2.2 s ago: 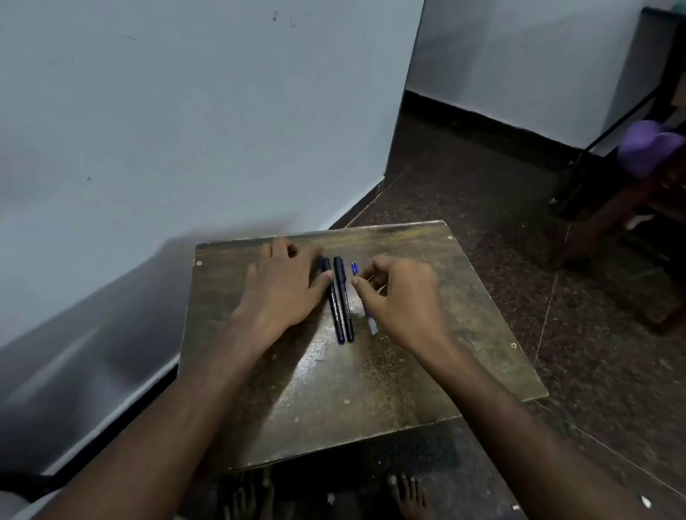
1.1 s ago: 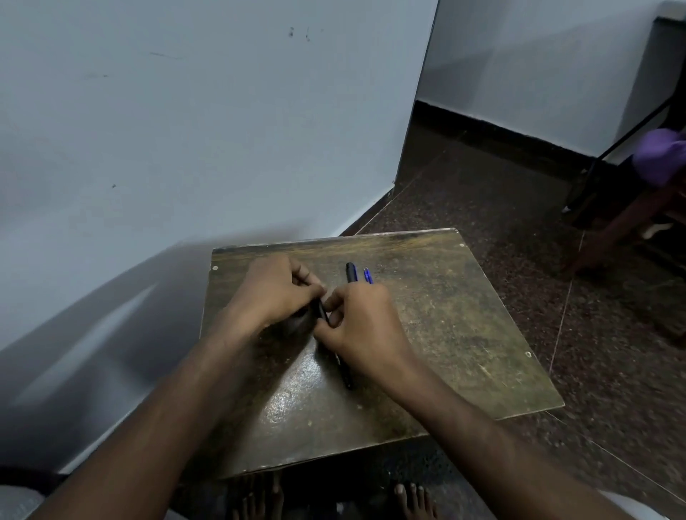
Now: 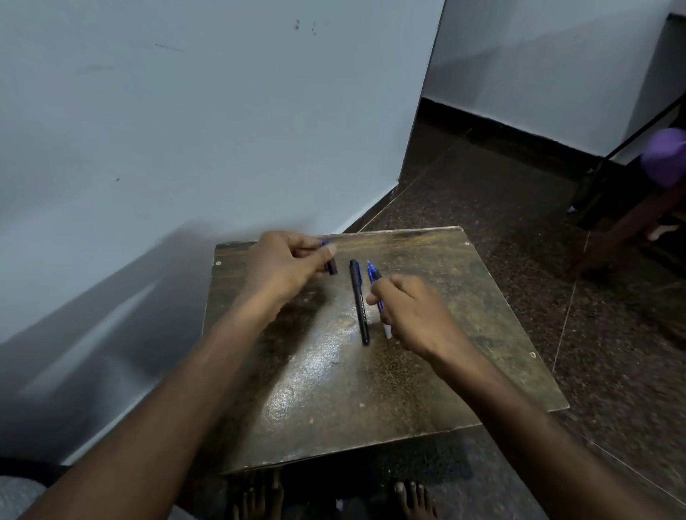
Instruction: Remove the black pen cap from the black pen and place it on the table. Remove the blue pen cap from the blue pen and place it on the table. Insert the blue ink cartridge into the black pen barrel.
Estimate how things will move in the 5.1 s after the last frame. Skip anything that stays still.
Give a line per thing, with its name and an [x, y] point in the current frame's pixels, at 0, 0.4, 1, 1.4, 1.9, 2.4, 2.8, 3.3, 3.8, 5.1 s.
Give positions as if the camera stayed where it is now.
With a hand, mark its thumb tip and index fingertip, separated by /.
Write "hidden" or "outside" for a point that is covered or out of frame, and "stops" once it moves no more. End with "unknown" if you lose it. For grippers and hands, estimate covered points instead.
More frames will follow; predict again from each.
black pen barrel: [386, 303] [387, 312] [361, 301] [362, 305] [366, 302] [360, 307] [361, 309] [370, 305] [391, 305] [353, 297]
black pen cap with blue clip: [329, 258] [326, 286] [325, 289] [325, 289] [325, 289] [325, 289] [325, 289] [325, 289] [325, 289] hidden
black pen grip with blue tip: [373, 272] [364, 265] [355, 248] [354, 255] [367, 245] [354, 256] [353, 256] [359, 249] [318, 251] [353, 315]
left hand: [332, 247]/[326, 249] [334, 265]/[326, 269] [357, 236]/[365, 239] [363, 239]/[358, 249] [358, 244]/[364, 241] [367, 223]/[359, 248] [362, 219]/[357, 242] [369, 253]/[367, 245] [324, 248]/[312, 244] [365, 273]/[361, 273]
right hand: [374, 280]/[371, 307] [375, 285]/[356, 289] [357, 286]/[346, 287] [347, 288]/[355, 283] [350, 283]/[363, 286] [335, 291]/[359, 291] [337, 294]/[363, 296] [345, 292]/[369, 292] [363, 294]/[384, 292] [368, 260]/[369, 265]

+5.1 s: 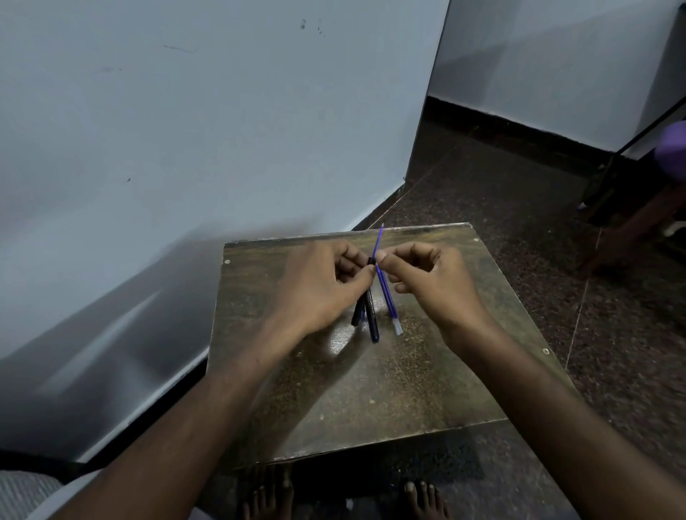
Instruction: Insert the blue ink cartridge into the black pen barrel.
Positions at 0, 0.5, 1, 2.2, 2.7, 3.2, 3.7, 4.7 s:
black pen barrel: [362, 293] [357, 292] [355, 283] [354, 281] [361, 286] [374, 299] [362, 283] [347, 282]
black pen grip with blue tip: [361, 315] [361, 315] [361, 315] [361, 315] [361, 315] [361, 315] [361, 315] [387, 232]
blue ink cartridge: [376, 248] [452, 236] [446, 289] hidden hidden [449, 293] stops
blue ink cartridge: [389, 299] [389, 299] [389, 299] [419, 295] [419, 275] [433, 231] [381, 242] [365, 238]
left hand: [373, 268]/[369, 269] [372, 269]/[368, 269] [366, 259]/[361, 257] [365, 256]/[360, 255] [372, 264]/[367, 261] [388, 282]/[383, 278] [374, 265]/[370, 263] [360, 262]/[354, 259]
right hand: [377, 256]/[377, 261] [454, 225]/[453, 232] [434, 275]/[446, 283] [410, 286]/[425, 297] [412, 272]/[426, 289] [430, 228]/[423, 234] [384, 246]/[384, 258] [379, 254]/[392, 222]

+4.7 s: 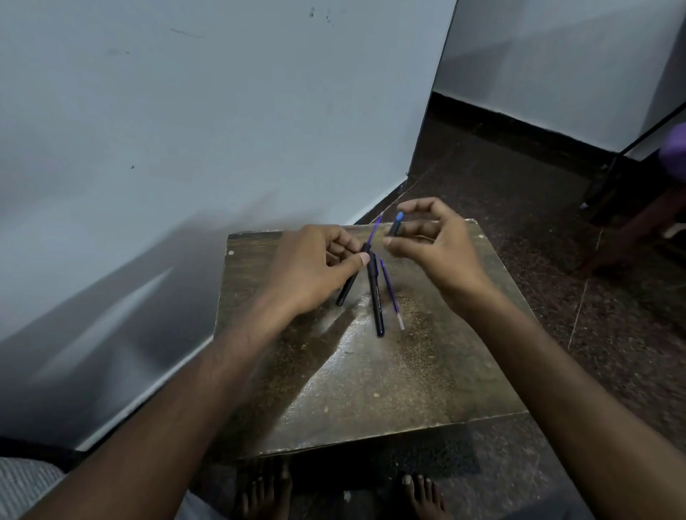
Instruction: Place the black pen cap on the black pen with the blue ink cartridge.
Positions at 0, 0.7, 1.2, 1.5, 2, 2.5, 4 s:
black pen barrel: [353, 276] [361, 289] [358, 280] [363, 266] [366, 273] [384, 272] [387, 290]
black pen grip with blue tip: [396, 225] [416, 212] [381, 233] [373, 212] [347, 214] [358, 223] [373, 248]
blue ink cartridge: [374, 231] [391, 247] hidden hidden hidden hidden hidden
left hand: [366, 256]/[360, 253] [378, 271]/[373, 266] [370, 261]/[370, 259] [370, 244]/[368, 242] [349, 205]/[345, 213] [359, 219]/[361, 225] [369, 246]/[373, 239]
right hand: [386, 248]/[399, 216] [403, 229]/[422, 198] [394, 226]/[386, 219] [385, 232]/[386, 212] [355, 271]/[365, 259] [372, 252]/[373, 254] [382, 273]/[368, 281]

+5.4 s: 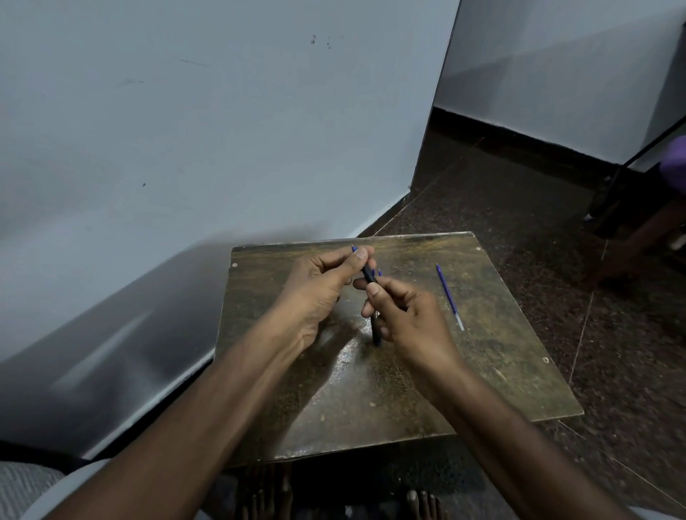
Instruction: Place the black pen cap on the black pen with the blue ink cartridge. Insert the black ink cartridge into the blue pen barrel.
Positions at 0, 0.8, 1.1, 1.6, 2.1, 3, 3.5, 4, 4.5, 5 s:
black pen barrel: [381, 300] [396, 298] [378, 318] [374, 315] [379, 304] [416, 281] [378, 313] stops
black pen barrel: [374, 325] [374, 325] hidden hidden hidden [377, 317] [329, 298] [342, 305] [338, 291] [407, 327]
black pen cap with blue clip: hidden [339, 268] [328, 238] [335, 244] [357, 261] [407, 231] [370, 277] [364, 276] stops
black pen cap with blue clip: [370, 277] [370, 277] [370, 277] [370, 277] [370, 277] [371, 276] [332, 264] [352, 269] [348, 259] [425, 276]
black pen grip with blue tip: [360, 261] [377, 253] [352, 275] [349, 275] hidden hidden hidden hidden hidden hidden
blue ink cartridge: [389, 308] [389, 308] [389, 308] [389, 308] [389, 308] [389, 308] [405, 308] [417, 307] [389, 304] [389, 303]
left hand: [362, 254]/[370, 256] [333, 267]/[336, 259] [325, 234]/[326, 220] [332, 238]/[330, 227] [357, 251]/[354, 250] [388, 297]/[360, 308] [326, 280]/[316, 300] [349, 286]/[339, 305] [347, 270]/[345, 279] [395, 271]/[383, 286]
right hand: [373, 285]/[359, 279] [384, 291]/[390, 283] [366, 312]/[372, 312] [363, 309]/[367, 307] [374, 300]/[376, 299] [408, 265]/[412, 272] [373, 303]/[383, 314] [425, 294]/[420, 304] [388, 285]/[386, 284] [416, 292]/[395, 305]

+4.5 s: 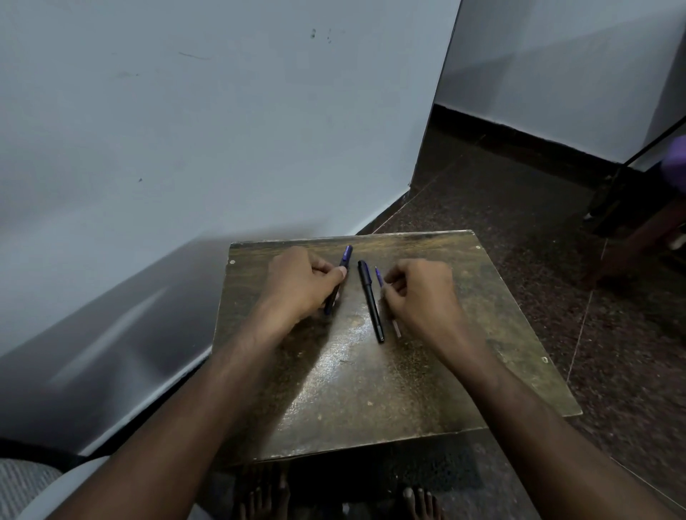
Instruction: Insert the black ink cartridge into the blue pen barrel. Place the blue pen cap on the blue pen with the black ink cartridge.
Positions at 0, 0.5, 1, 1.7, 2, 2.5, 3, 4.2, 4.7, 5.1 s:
black pen barrel: [336, 289] [406, 327] [385, 301] [391, 306] [384, 311] [370, 309] [374, 310] [366, 320] [367, 319] [370, 333]
black pen cap with blue clip: [346, 257] [424, 275] [371, 253] [342, 274] [341, 278] [340, 288] stops
black pen grip with blue tip: hidden hidden hidden [380, 264] [373, 259] [367, 256] [362, 258] [357, 262] [357, 264] [324, 226]
left hand: [345, 268]/[343, 277] [394, 269]/[381, 285] [379, 257]/[379, 267] [349, 275]/[334, 281] [360, 242]/[380, 252] [366, 252]/[377, 247] [380, 243]/[365, 254] [375, 249]/[360, 252] [360, 224]/[359, 247] [321, 210]/[321, 216]
right hand: [387, 283]/[385, 282] [415, 291]/[394, 304] [382, 269]/[363, 293] [388, 283]/[368, 285] [377, 282]/[357, 289] [364, 293]/[357, 298] [355, 289]/[363, 287] [340, 302]/[363, 302] [341, 301]/[362, 299] [342, 322]/[361, 317]

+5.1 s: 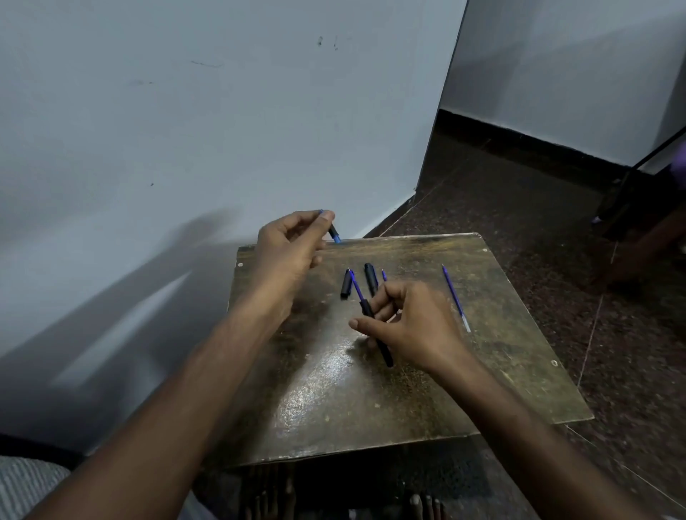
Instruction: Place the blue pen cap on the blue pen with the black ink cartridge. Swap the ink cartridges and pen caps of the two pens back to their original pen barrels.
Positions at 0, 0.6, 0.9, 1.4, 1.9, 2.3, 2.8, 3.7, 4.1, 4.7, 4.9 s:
black pen barrel: [377, 333] [384, 322] [384, 303] [374, 288] [373, 291] [369, 287] [368, 281] [361, 277] [360, 280] [366, 283] [367, 283]
black pen grip with blue tip: [331, 228] [333, 288] hidden hidden hidden hidden hidden hidden hidden hidden hidden
blue ink cartridge: hidden hidden [396, 306] [396, 306] [396, 306] [396, 306] [396, 306] [416, 301] [408, 297] [428, 222] [423, 225]
blue ink cartridge: [357, 286] [369, 271] [400, 255] [399, 247] [432, 231] [476, 274] [464, 296] hidden hidden hidden hidden
left hand: [327, 213]/[328, 218] [336, 275]/[330, 285] [350, 274]/[358, 268] [385, 289]/[378, 287] [384, 292]/[378, 289] [381, 287]/[374, 287] [377, 281]/[368, 280] [370, 275]/[359, 279] [372, 277]/[361, 277] [375, 278]/[368, 273] [376, 278]/[368, 272]
right hand: [349, 323]/[367, 319] [359, 307]/[376, 303] [374, 283]/[389, 284] [396, 257]/[389, 265] [441, 227]/[437, 230] [471, 251]/[475, 261] [459, 274]/[466, 286] [408, 292]/[410, 295] [405, 298]/[415, 304] [423, 218]/[428, 208] [419, 223]/[421, 215]

